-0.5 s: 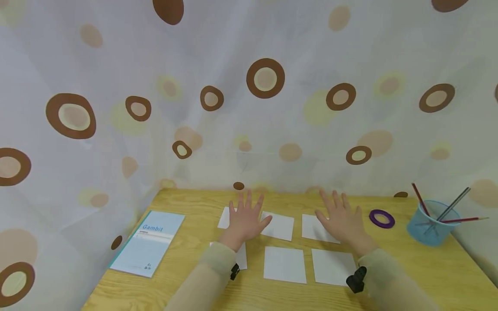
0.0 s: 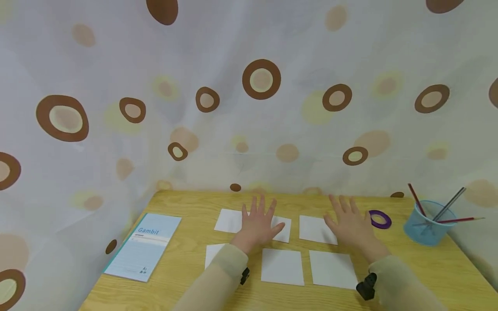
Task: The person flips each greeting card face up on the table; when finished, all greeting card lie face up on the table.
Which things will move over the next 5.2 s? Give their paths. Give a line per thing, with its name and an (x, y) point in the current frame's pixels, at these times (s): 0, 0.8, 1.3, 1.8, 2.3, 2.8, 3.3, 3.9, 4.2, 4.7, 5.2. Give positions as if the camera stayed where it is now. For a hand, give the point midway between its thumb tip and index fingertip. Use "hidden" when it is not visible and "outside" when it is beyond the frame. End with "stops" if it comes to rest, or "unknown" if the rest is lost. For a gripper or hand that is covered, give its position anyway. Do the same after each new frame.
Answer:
white greeting card with plum blossom print: (317, 230) (317, 230) (317, 230) (317, 230) (317, 230) (319, 230) (319, 227) (321, 223) (322, 222) (319, 217) (317, 210)
right hand: (328, 202) (331, 216) (331, 226) (331, 231) (332, 232) (333, 231) (335, 228) (338, 223) (337, 221) (337, 217) (340, 212)

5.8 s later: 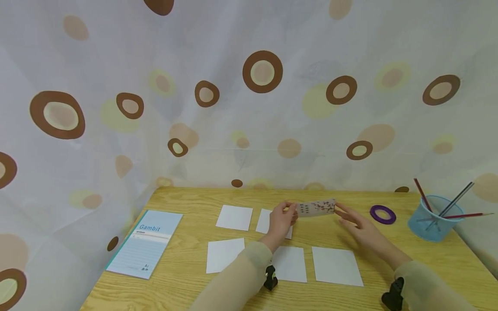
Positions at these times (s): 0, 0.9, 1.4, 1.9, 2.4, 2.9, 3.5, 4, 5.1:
white greeting card with plum blossom print: (317, 208) (319, 208) (322, 212) (323, 214) stops
left hand: (301, 203) (303, 207) (304, 211) (309, 214) (307, 214) (307, 215) (309, 215) (309, 214) (318, 231)
right hand: (340, 208) (343, 210) (343, 212) (343, 215) (342, 216) (342, 219) (340, 219) (340, 219) (345, 231)

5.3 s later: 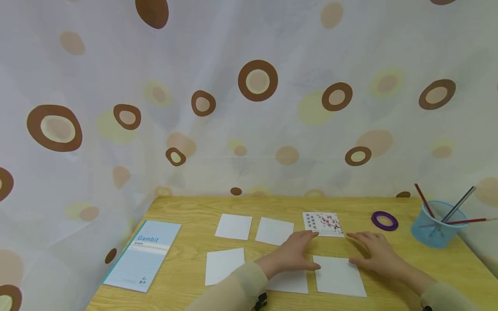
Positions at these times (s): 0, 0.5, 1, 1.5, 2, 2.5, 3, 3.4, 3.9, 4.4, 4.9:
white greeting card with plum blossom print: (339, 276) (339, 276) (339, 276) (339, 276) (340, 276) (340, 274) (340, 268) (340, 262) (342, 249) (345, 252) (340, 251)
left hand: (322, 246) (327, 263) (330, 273) (332, 278) (330, 275) (330, 275) (328, 269) (327, 260) (321, 245) (321, 249) (320, 251)
right hand: (348, 244) (351, 258) (352, 271) (353, 277) (353, 276) (353, 275) (354, 265) (355, 256) (364, 246) (362, 244) (360, 241)

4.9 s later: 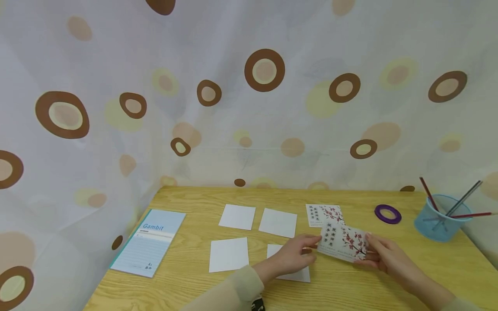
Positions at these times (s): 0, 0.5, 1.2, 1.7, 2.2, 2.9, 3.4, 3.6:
white greeting card with plum blossom print: (343, 243) (339, 244) (337, 244) stops
left hand: (323, 243) (320, 245) (318, 244) (317, 241) (319, 240) (318, 239) (307, 227) (300, 222)
right hand: (363, 234) (362, 233) (358, 235) (357, 238) (356, 239) (358, 238) (357, 224) (349, 219)

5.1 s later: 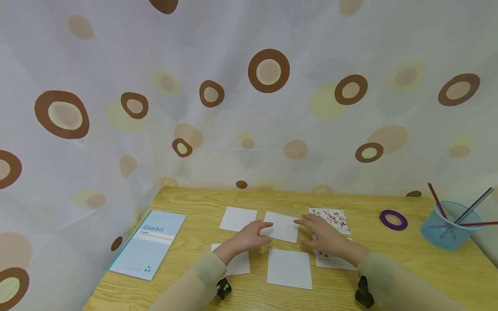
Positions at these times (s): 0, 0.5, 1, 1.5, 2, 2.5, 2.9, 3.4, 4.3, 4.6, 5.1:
white greeting card with plum blossom print: (281, 227) (281, 227) (281, 227) (281, 227) (281, 228) (281, 225) (280, 221) (281, 218) (285, 216) (286, 215) (289, 215)
left hand: (277, 229) (278, 232) (277, 233) (275, 230) (273, 229) (272, 227) (271, 223) (269, 220) (271, 216) (272, 216) (276, 214)
right hand: (301, 228) (296, 234) (297, 232) (297, 232) (296, 232) (297, 228) (297, 220) (301, 211) (310, 206) (312, 208) (314, 209)

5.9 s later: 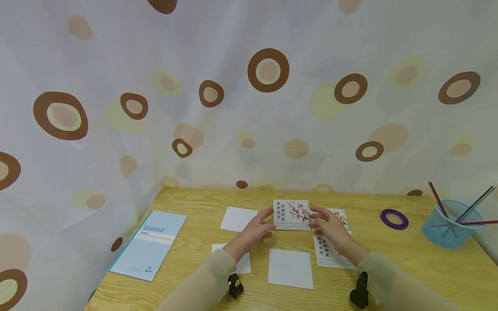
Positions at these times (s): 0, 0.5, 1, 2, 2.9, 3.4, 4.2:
left hand: (279, 214) (279, 214) (281, 216) (279, 217) (282, 262) stops
right hand: (316, 211) (314, 212) (313, 214) (312, 216) (305, 269) (306, 273) (305, 273)

